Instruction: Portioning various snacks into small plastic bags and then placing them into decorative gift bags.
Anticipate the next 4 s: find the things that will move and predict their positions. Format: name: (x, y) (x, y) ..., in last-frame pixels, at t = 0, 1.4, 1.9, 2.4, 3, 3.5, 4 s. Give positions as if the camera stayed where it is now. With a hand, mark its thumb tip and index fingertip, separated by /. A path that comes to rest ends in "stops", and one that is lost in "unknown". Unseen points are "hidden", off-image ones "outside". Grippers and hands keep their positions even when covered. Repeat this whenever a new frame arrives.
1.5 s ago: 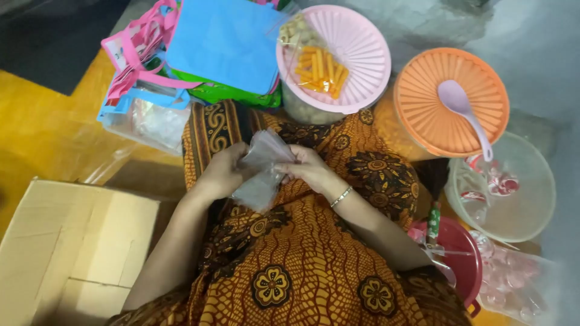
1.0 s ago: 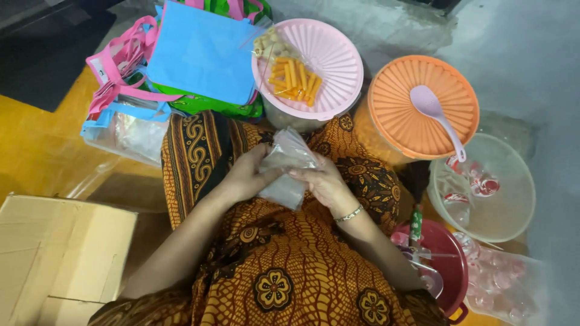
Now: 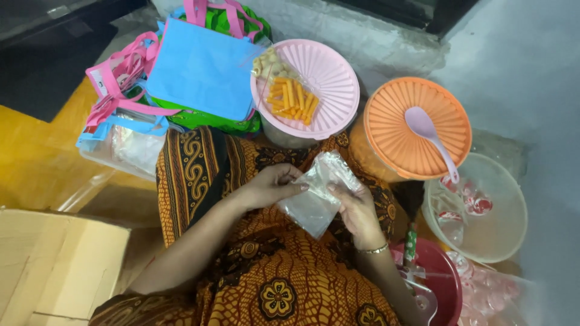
stack of clear zip bags: (319, 193) (254, 185) (256, 184) (258, 186) (271, 194) (298, 195) (312, 199)
bag of orange snack sticks: (292, 100) (314, 93) (292, 99) (278, 102) (280, 107) stops
left hand: (301, 188)/(301, 182) (245, 170)/(251, 166) (247, 169)/(255, 165) (249, 171)/(256, 167) (260, 185)/(279, 173) (283, 183)/(286, 184) (291, 200)/(297, 190)
right hand: (332, 187)/(337, 173) (324, 93)/(325, 76) (299, 87)/(295, 66) (268, 98)/(267, 80) (283, 181)/(280, 158) (311, 181)/(315, 168) (330, 189)/(331, 179)

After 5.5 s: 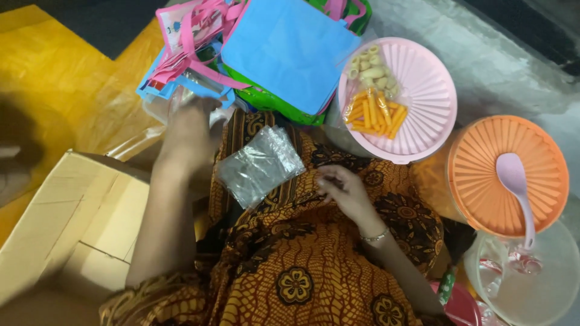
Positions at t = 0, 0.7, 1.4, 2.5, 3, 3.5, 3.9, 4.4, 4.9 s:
small clear zip bag: hidden hidden hidden hidden hidden hidden (218, 106) (352, 178) (359, 182)
left hand: (228, 121)/(224, 104) (240, 86)/(245, 79) (222, 90)/(215, 83) (212, 118)/(215, 107) (210, 118)/(211, 110) (215, 115)/(212, 112) (205, 95)/(210, 83) (335, 156)/(362, 147) (318, 149)/(329, 146)
right hand: (318, 181)/(319, 169) (337, 189)/(335, 180) (339, 190)/(337, 182) (340, 191)/(338, 184) (341, 191)/(339, 185) (340, 192)/(338, 186) (343, 194)/(339, 185) (395, 184)/(366, 153) (371, 166)/(374, 177)

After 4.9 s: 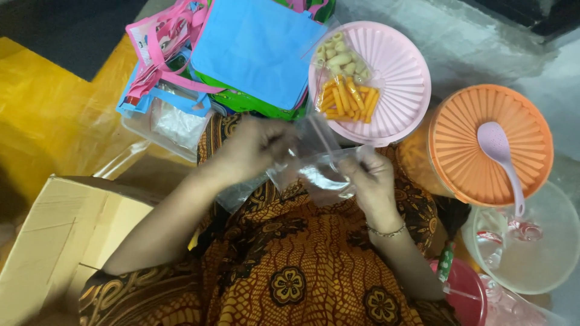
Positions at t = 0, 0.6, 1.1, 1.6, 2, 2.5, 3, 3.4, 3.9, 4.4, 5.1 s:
small clear zip bag: (333, 175) (341, 162) (348, 182) (367, 211) (372, 206) (373, 225) (399, 213) (423, 212) (422, 208) (422, 210) (426, 232)
small clear zip bag: (304, 148) (201, 123) hidden hidden hidden hidden hidden hidden hidden hidden hidden
lilac plastic rice paddle: (498, 149) (498, 149) (498, 149) (498, 149) (498, 149) (498, 149) (498, 149) (498, 149) (498, 149) (519, 160) (452, 232)
left hand: (284, 147)/(296, 143) (201, 136)/(195, 125) (336, 185)/(340, 158) (376, 202)/(373, 197) (387, 200)/(377, 194) (387, 220)/(378, 205) (384, 220)/(382, 208) (409, 228)/(417, 176) (416, 219)/(430, 191) (422, 226)/(433, 189) (420, 243)/(429, 219)
right hand: (344, 157)/(348, 168) (370, 161)/(364, 157) (356, 193)/(355, 185) (397, 194)/(390, 214) (399, 197)/(412, 202) (403, 214)/(411, 210) (416, 216)/(430, 220) (432, 217)/(451, 232) (516, 203)/(512, 207) (509, 190)/(520, 186) (470, 267)/(472, 252)

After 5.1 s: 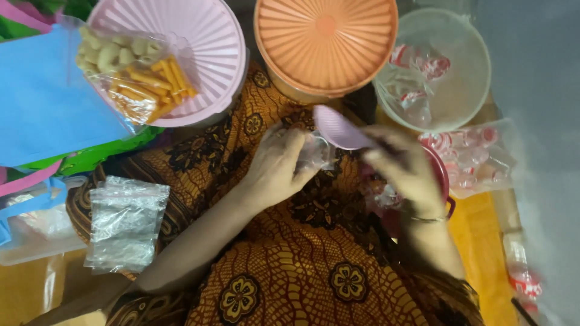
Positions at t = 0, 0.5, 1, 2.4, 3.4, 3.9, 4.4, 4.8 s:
small clear zip bag: (314, 153) (332, 163) (332, 169) (332, 174) (362, 176) (392, 179) (397, 179) (392, 166)
lilac plastic rice paddle: (343, 131) (427, 204) (391, 197) (379, 195) (417, 184) (443, 184) (443, 176) (452, 171)
small pale jelly candy: hidden hidden hidden (365, 195) (404, 178) (426, 188) hidden hidden
left hand: (318, 165)/(308, 140) (328, 176)/(326, 149) (332, 181)/(329, 156) (334, 186)/(331, 165) (355, 183)/(355, 167) (383, 185)/(387, 165) (395, 194)/(391, 166) (393, 185)/(392, 157)
right hand: (364, 155)/(364, 138) (445, 213)/(444, 209) (400, 206)/(404, 200) (395, 200)/(391, 191) (439, 193)/(434, 182) (476, 194)/(467, 181) (468, 186)/(469, 173) (472, 193)/(476, 180)

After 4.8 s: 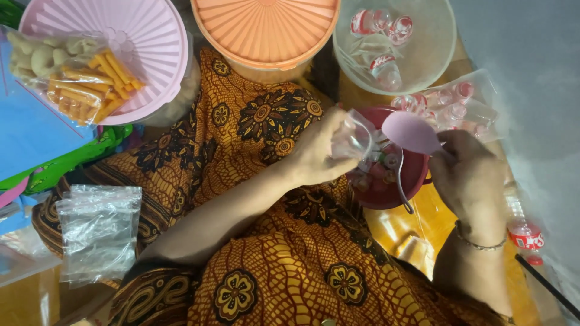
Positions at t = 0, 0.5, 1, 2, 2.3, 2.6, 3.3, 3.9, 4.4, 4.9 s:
small clear zip bag: (353, 139) (343, 135) (338, 135) (334, 136) (334, 137) (342, 139) (355, 142) (335, 126) (333, 127) (334, 132)
lilac plastic rice paddle: (413, 134) (364, 160) (359, 169) (356, 159) (365, 152) (390, 141) (399, 122) (390, 173) (374, 182) (369, 182)
left hand: (356, 157)/(350, 129) (345, 148)/(341, 121) (341, 148)/(336, 122) (339, 149)/(334, 124) (339, 150)/(334, 125) (340, 150)/(338, 125) (355, 155)/(349, 130) (342, 135)/(335, 113) (340, 139)/(334, 117) (342, 142)/(337, 123)
right hand: (438, 153)/(439, 139) (361, 176)/(371, 164) (373, 171)/(369, 164) (372, 164)/(367, 155) (379, 162)/(373, 152) (413, 155)/(405, 141) (432, 140)/(430, 116) (407, 179)/(406, 178) (397, 184)/(386, 177) (389, 182)/(382, 175)

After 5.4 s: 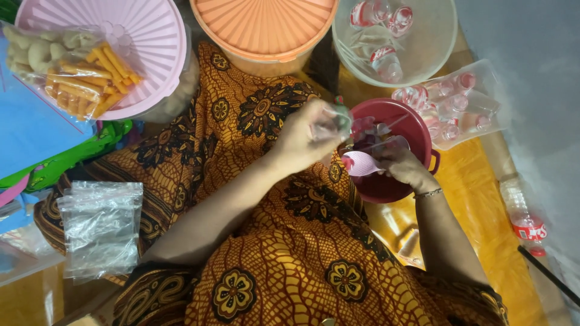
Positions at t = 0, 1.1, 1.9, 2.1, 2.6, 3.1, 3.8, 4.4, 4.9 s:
small clear zip bag: (330, 124) (341, 136) (338, 131) (329, 122) (317, 118) (314, 121) (312, 122) stops
lilac plastic rice paddle: (362, 164) (387, 143) (391, 115) (400, 132) (373, 130) (360, 149) (358, 143) (373, 125) (366, 130)
small red jelly candy: (348, 163) (373, 137) (334, 134) (325, 122) (312, 119) (308, 123) (306, 124) stops
small red jelly candy: hidden hidden hidden hidden hidden hidden (342, 141) (370, 113) (359, 120)
left hand: (343, 134)/(337, 113) (342, 147)/(333, 125) (341, 146)/(332, 121) (338, 140)/(329, 112) (328, 127)/(322, 113) (321, 126)/(319, 117) (321, 130)/(317, 120) (318, 131)/(315, 120) (324, 133)/(322, 120)
right hand: (379, 164)/(372, 160) (414, 146)/(406, 139) (420, 136)/(418, 116) (419, 147)/(420, 135) (383, 146)/(385, 143) (372, 157)/(372, 150) (372, 153)/(369, 146) (383, 139)/(382, 135) (380, 144)/(379, 139)

